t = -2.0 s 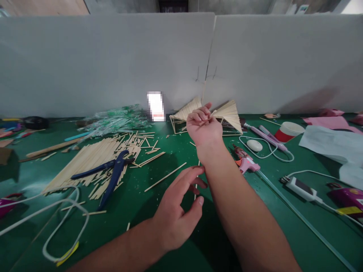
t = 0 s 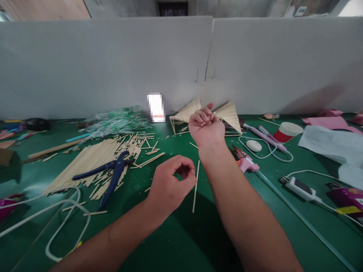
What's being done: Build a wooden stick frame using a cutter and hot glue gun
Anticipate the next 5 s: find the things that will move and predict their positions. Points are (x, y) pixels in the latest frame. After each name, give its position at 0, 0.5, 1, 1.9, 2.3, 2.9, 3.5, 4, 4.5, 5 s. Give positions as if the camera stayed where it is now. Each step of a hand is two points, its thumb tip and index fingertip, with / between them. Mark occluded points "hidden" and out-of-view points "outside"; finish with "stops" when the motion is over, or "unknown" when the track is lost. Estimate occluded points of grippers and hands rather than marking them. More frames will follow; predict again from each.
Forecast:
pink hot glue gun: (246, 162) (246, 162) (246, 162) (246, 162) (246, 162) (246, 162) (244, 163) (224, 158) (219, 162) (219, 156)
thin wooden stick: (214, 114) (187, 142) (179, 174) (169, 171) (177, 185) (187, 161) stops
thin wooden stick: (148, 190) (167, 174) (164, 174) (160, 177) (159, 177) stops
left hand: (191, 170)/(194, 173) (168, 170)/(168, 168) (163, 175)/(166, 171) (158, 176)/(164, 167) (158, 177)/(163, 167) (158, 177)/(163, 168) (157, 177)/(163, 169) (158, 178)/(161, 172) (157, 178)/(160, 171) (161, 166)/(165, 157)
right hand: (211, 113)/(211, 108) (195, 130)/(184, 135) (178, 165)/(179, 170) (180, 169)/(177, 166) (182, 185)/(182, 183) (213, 162)/(220, 163) (246, 173)/(248, 167) (237, 167)/(238, 167) (226, 160)/(221, 164) (223, 160)/(229, 176)

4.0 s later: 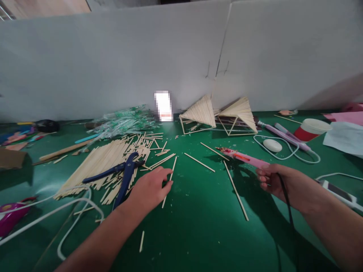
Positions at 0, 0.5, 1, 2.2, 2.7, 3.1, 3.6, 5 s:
pink hot glue gun: (250, 160) (244, 165) (247, 159) (251, 168) (202, 153) (197, 154) stops
thin wooden stick: (214, 151) (214, 151) (215, 141) (198, 150) stops
left hand: (170, 181)/(173, 174) (170, 181)/(172, 172) (175, 169)/(178, 158) (174, 167)/(173, 166) (172, 180)/(174, 170) (173, 178)/(176, 169) stops
right hand: (260, 170)/(262, 169) (247, 162)/(240, 166) (245, 162)/(254, 181) (242, 172)/(247, 190) (195, 154)/(195, 165) (193, 153)/(194, 168) (192, 155)/(194, 171) (190, 155)/(196, 173)

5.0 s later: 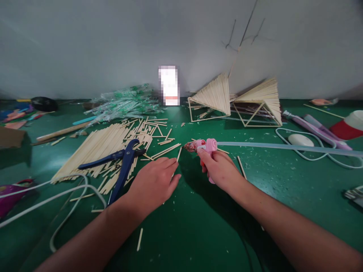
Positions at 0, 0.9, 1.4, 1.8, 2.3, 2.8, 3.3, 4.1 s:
pink hot glue gun: (204, 149) (204, 149) (254, 140) (260, 147) (266, 155) stops
thin wooden stick: (210, 157) (210, 157) (210, 157) (210, 157) (207, 154) (212, 157) (203, 153) (200, 152)
right hand: (199, 148)/(203, 169) (199, 151)/(205, 170) (245, 145)/(245, 164) unknown

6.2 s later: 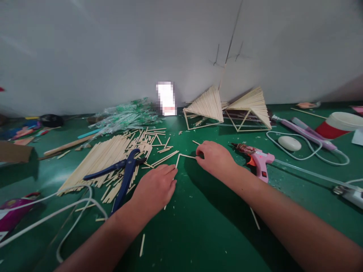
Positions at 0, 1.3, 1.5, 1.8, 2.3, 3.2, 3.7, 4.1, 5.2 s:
pink hot glue gun: (257, 157) (257, 157) (257, 157) (257, 157) (257, 157) (262, 157) (274, 151) (265, 153) (206, 222)
thin wooden stick: (197, 143) (205, 159) (207, 189) (208, 196) stops
left hand: (175, 179)/(179, 170) (178, 181)/(179, 171) (177, 182)/(179, 172) (175, 181)/(179, 170) (173, 180)/(176, 174) (174, 184)/(173, 178) (175, 183)/(172, 177) (172, 182)/(173, 175) (167, 192)/(177, 186)
right hand: (199, 156)/(198, 158) (222, 165)/(221, 168) (224, 192)/(224, 196) (225, 188)/(225, 190) (242, 177)/(245, 181) (264, 167)/(273, 172) (278, 149)/(260, 155) (258, 156)/(251, 163) (198, 234)/(189, 228)

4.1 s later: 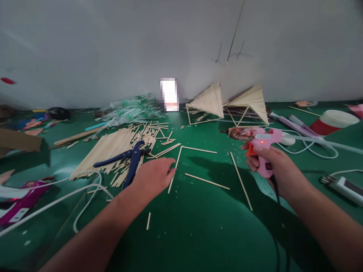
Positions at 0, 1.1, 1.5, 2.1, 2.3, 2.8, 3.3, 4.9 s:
pink hot glue gun: (259, 142) (197, 199) (196, 201) (194, 201) (195, 201) (195, 202) (194, 201) (213, 197)
left hand: (174, 168)/(175, 163) (170, 177)/(178, 173) stops
right hand: (252, 144)/(246, 151) (197, 209)/(189, 206) (195, 211)/(195, 217) (193, 209)/(195, 217) (194, 209)/(195, 217) (194, 210)/(194, 216) (194, 209)/(186, 206) (204, 204)/(200, 206)

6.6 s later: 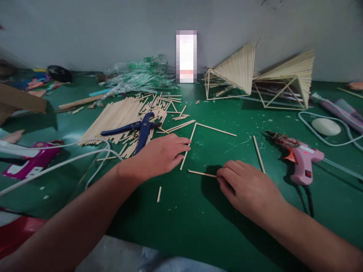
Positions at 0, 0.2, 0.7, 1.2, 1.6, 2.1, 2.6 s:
right hand: (219, 177)/(219, 179) (216, 177)/(215, 179) (214, 177)/(212, 178) stops

